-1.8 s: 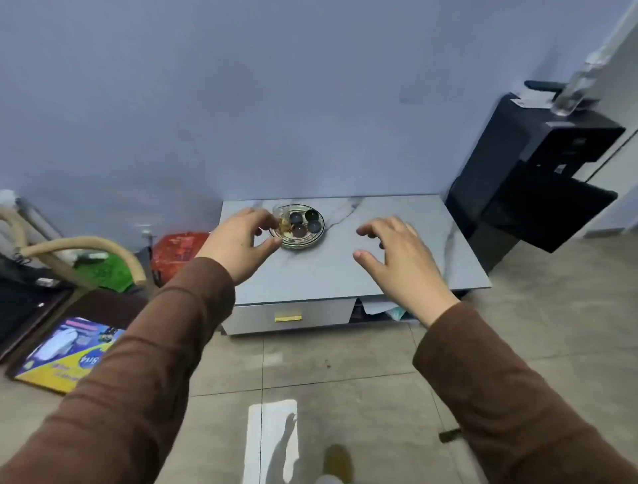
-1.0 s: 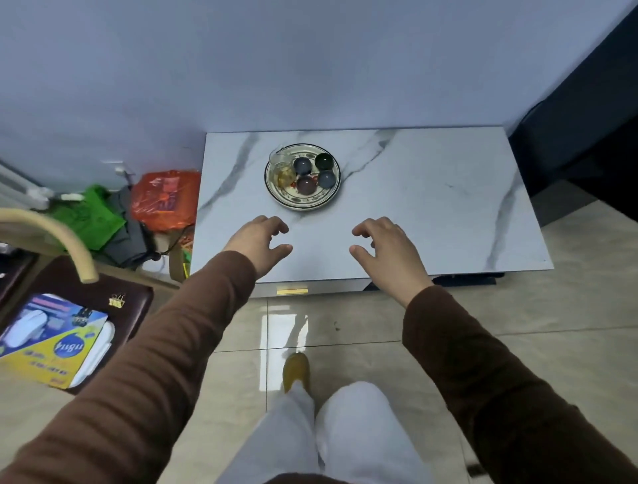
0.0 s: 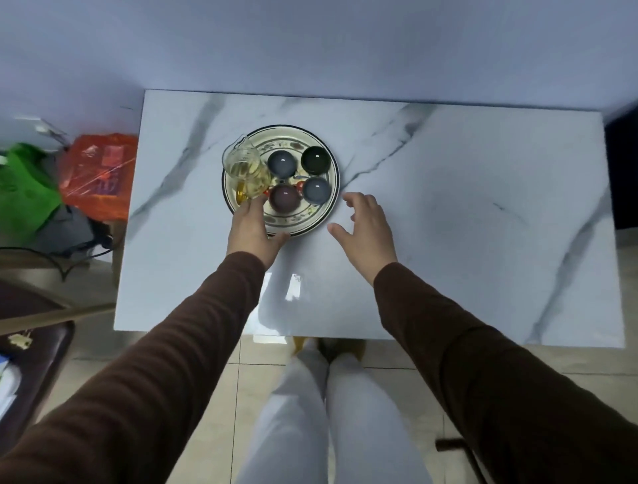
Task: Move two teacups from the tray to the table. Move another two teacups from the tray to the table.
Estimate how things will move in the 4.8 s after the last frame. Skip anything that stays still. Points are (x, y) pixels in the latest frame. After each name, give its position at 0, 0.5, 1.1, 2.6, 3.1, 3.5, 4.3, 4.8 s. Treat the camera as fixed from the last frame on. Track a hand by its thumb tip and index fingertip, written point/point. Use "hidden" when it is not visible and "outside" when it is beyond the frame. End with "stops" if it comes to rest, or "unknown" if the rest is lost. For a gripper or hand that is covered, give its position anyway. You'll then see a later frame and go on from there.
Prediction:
reddish-brown teacup: (285, 199) (286, 198) (299, 193) (504, 214) stops
blue-gray teacup: (317, 191) (315, 191) (334, 189) (549, 214) stops
left hand: (286, 232)/(265, 198) (298, 210)/(269, 180) (311, 206)/(291, 177) (508, 229)/(504, 200) (511, 224)/(506, 196) (507, 230)/(498, 198) (369, 276)/(358, 247) (322, 220)/(299, 191)
right hand: (330, 225)/(344, 200) (308, 205)/(324, 175) (321, 201)/(341, 177) (539, 223)/(558, 206) (536, 218)/(555, 201) (549, 226)/(573, 205) (421, 271)/(429, 247) (359, 215)/(368, 193)

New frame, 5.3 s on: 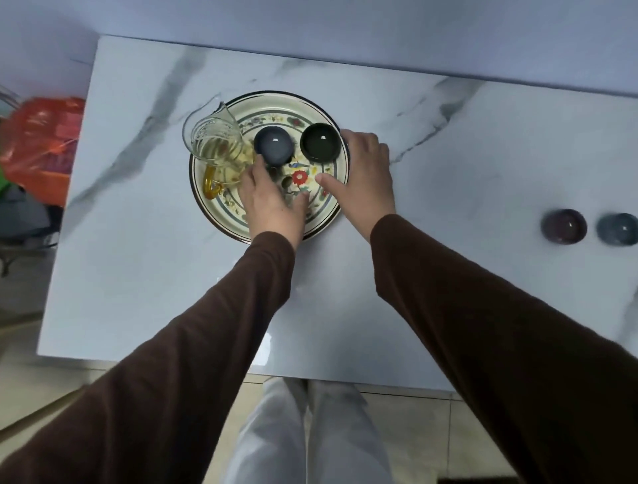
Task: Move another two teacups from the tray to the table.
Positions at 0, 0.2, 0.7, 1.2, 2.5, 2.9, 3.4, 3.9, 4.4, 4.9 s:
gray teacup: (274, 146) (274, 146) (274, 145) (282, 141) (415, 277) (538, 322) (565, 295) (566, 281) stops
dark green teacup: (320, 143) (320, 143) (325, 141) (342, 127) (489, 292) (611, 337) (630, 298) (622, 282) stops
left hand: (304, 190)/(258, 154) (306, 182)/(253, 153) (301, 169)/(256, 152) (301, 144)/(250, 144) (431, 303)/(404, 264) (558, 348)/(532, 307) (576, 315)/(560, 277) (575, 300)/(562, 263) (578, 306)/(561, 264) (516, 339)/(500, 305)
right hand: (320, 174)/(343, 135) (311, 166)/(330, 122) (313, 160)/(333, 124) (326, 144)/(351, 110) (471, 309)/(507, 278) (600, 356)/(629, 328) (617, 310)/outside (612, 294)/(637, 274) (622, 299)/outside (581, 341)/(596, 305)

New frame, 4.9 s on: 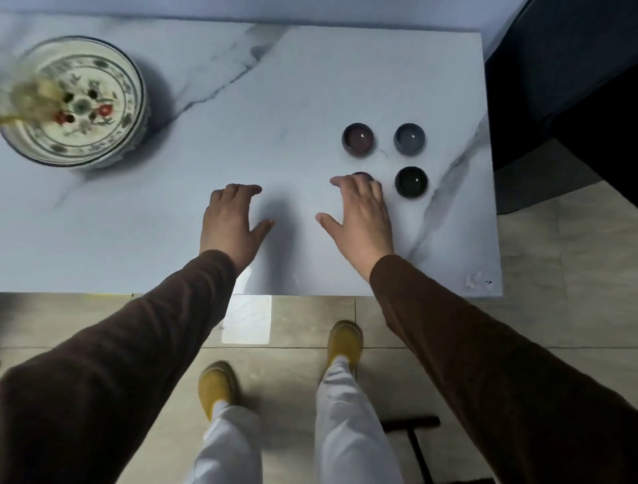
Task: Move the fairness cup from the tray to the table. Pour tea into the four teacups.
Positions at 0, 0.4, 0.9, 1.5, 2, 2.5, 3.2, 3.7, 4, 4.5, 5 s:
glass fairness cup with amber handle: (30, 97) (30, 97) (30, 97) (30, 97) (34, 82) (48, 90) (270, 222) (379, 206) (438, 193) (446, 155) (429, 122)
left hand: (270, 218)/(257, 191) (115, 247)/(102, 213) (50, 203)/(36, 174) outside outside outside (212, 242)/(220, 213) (324, 218)/(332, 191) (374, 201)/(380, 176) (390, 164)/(386, 138) (374, 157)/(359, 125)
right hand: (321, 212)/(334, 182) (161, 247)/(176, 211) (90, 190)/(110, 161) outside outside (9, 107)/outside (257, 258)/(243, 270) (388, 237)/(369, 248) (454, 220)/(451, 237) (474, 171)/(474, 188) (476, 122)/(480, 140)

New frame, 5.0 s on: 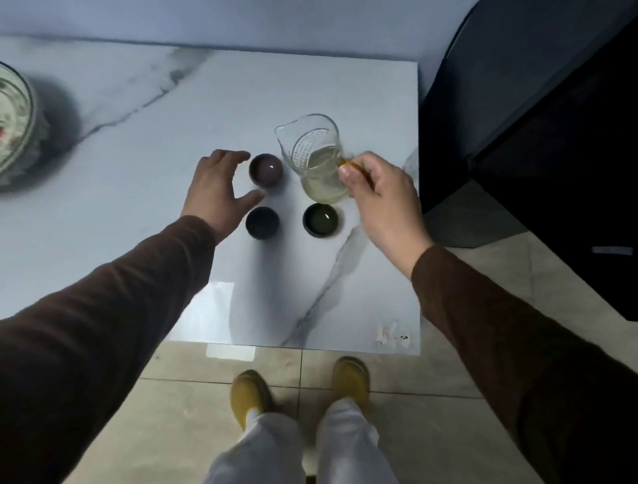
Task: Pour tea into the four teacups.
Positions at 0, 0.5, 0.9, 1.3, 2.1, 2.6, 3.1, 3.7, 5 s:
glass fairness cup with amber handle: (317, 159) (299, 160) (300, 163) (302, 163) (288, 157) (284, 153) (279, 149) (276, 149) (290, 212)
left hand: (261, 194)/(247, 158) (266, 192)/(252, 148) (271, 190)/(259, 149) (274, 189)/(266, 158) (273, 188)/(265, 155) (273, 188)/(266, 155) (273, 187)/(266, 154) (274, 188)/(265, 154) (270, 243)/(251, 203)
right hand: (345, 164)/(352, 185) (315, 140)/(326, 148) (304, 141)/(315, 142) (299, 137)/(306, 138) (274, 135)/(285, 134) (267, 132)/(280, 127) (262, 128)/(274, 125) (257, 128)/(270, 124) (286, 191)/(291, 192)

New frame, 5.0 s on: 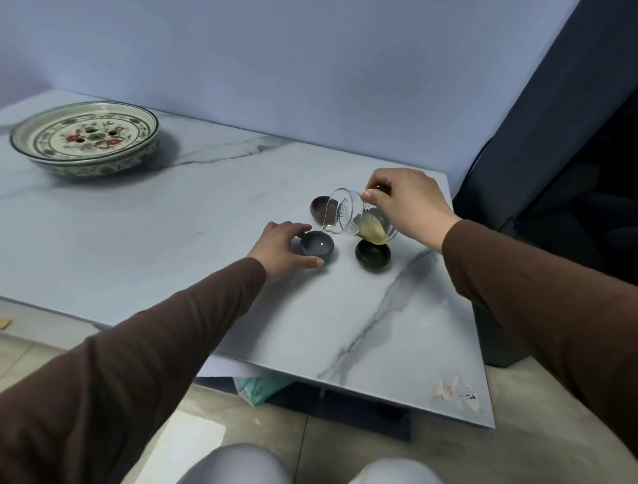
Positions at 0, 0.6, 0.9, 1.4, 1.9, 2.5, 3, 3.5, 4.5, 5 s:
glass fairness cup with amber handle: (360, 217) (345, 218) (341, 216) (343, 209) (343, 207) (383, 219) (434, 200) (418, 196) (405, 183) (403, 178)
left hand: (322, 261)/(310, 226) (324, 258)/(316, 230) (324, 257)/(316, 231) (324, 258)/(316, 231) (324, 258)/(316, 230) (329, 254)/(314, 216) (380, 223)/(372, 192) (381, 230)/(375, 208) stops
right hand: (365, 189)/(367, 195) (343, 195)/(351, 196) (339, 191)/(346, 191) (342, 184)/(349, 182) (342, 181)/(350, 178) (403, 191)/(400, 201) (447, 170)/(445, 181) (421, 172)/(425, 175) (407, 161)/(411, 160) (406, 156)/(410, 155)

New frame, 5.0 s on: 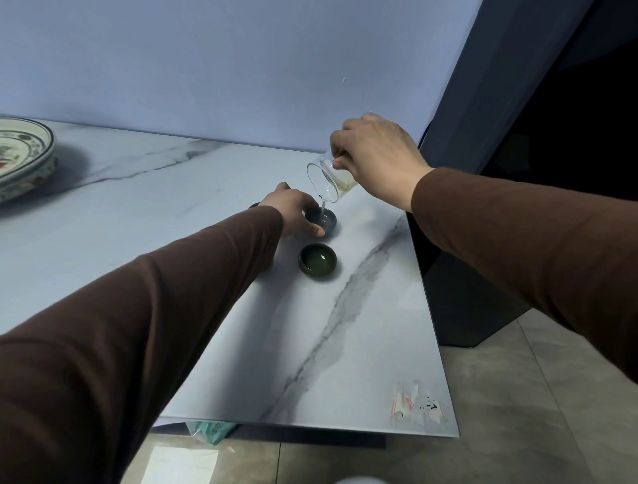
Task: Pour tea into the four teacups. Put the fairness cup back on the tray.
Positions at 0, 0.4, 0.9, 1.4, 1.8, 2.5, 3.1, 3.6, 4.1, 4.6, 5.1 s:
glass fairness cup with amber handle: (335, 176) (346, 181) (364, 208) (351, 233) (341, 234) (332, 221) (332, 218) (334, 221) (342, 234) (362, 238) (323, 224)
left hand: (326, 235)/(316, 214) (326, 234)/(318, 213) (314, 227)/(305, 198) (321, 278)/(306, 241) (321, 275)/(312, 245) (321, 275)/(310, 250) (321, 276)/(311, 251) (321, 278)/(302, 255) (320, 276)/(311, 251) (320, 275)/(305, 236) (269, 250)/(264, 227)
right hand: (333, 151)/(339, 149) (349, 159)/(354, 160) (375, 177)/(375, 189) (357, 209)/(360, 213) (341, 219)/(345, 218) (341, 223)/(342, 226) (354, 222)/(351, 235) (360, 225)/(352, 239) (345, 232)/(350, 228) (385, 209)/(385, 226) (361, 195)/(355, 218)

